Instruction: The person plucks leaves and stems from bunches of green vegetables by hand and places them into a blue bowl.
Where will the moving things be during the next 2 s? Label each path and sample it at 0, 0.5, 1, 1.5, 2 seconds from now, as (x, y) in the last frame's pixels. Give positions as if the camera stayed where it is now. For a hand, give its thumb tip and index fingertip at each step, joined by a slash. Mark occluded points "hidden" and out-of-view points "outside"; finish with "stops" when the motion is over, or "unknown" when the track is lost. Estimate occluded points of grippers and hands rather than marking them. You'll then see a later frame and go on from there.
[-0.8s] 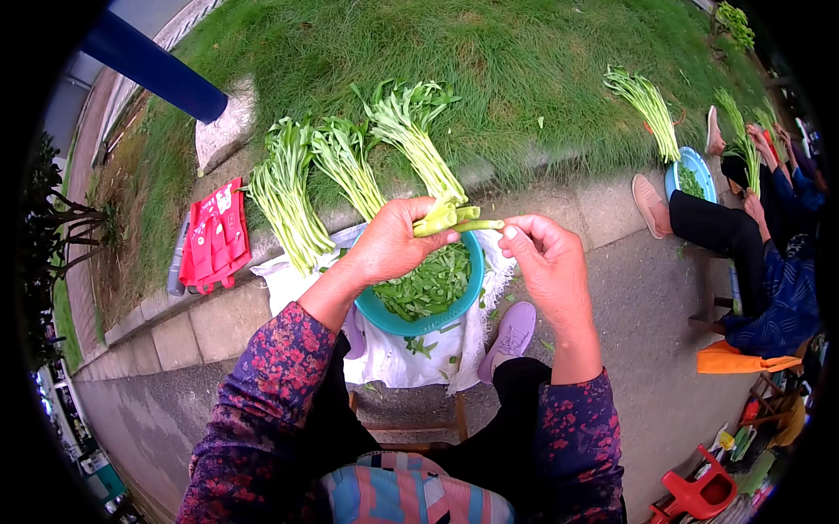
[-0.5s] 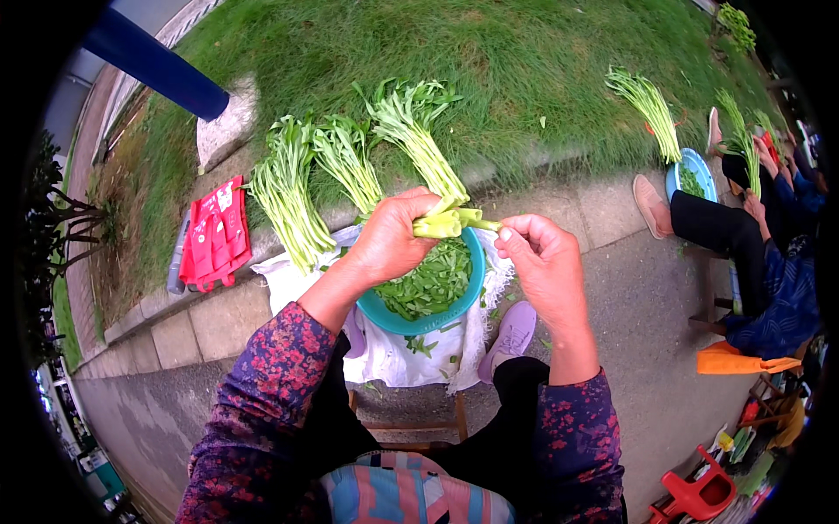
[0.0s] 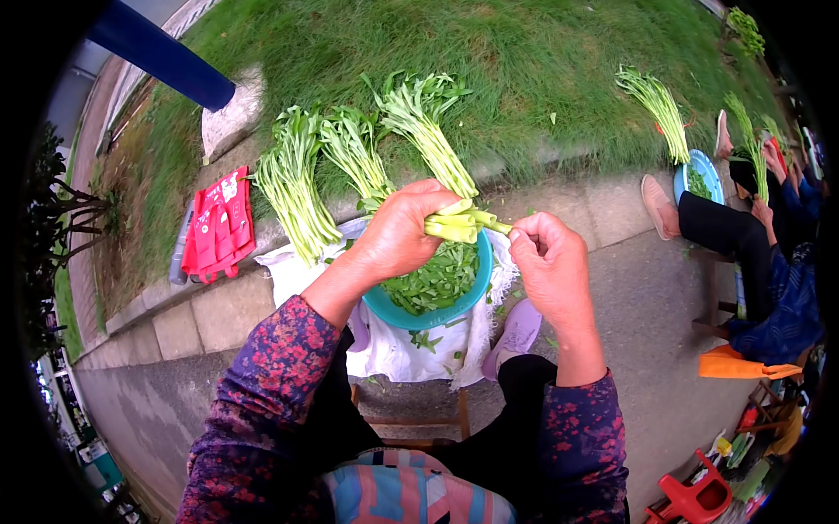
bunch of green vegetable stalks: (455, 224) (442, 241) (392, 236) (414, 250) (441, 273)
left hand: (445, 228)/(470, 217) (428, 241)/(456, 231) (406, 192)/(418, 185) (430, 212)/(447, 197) (458, 270)/(477, 232)
right hand: (514, 235)/(514, 239) (504, 259)/(510, 263) (479, 250)/(485, 256) (488, 238)/(482, 224) (493, 234)/(493, 222)

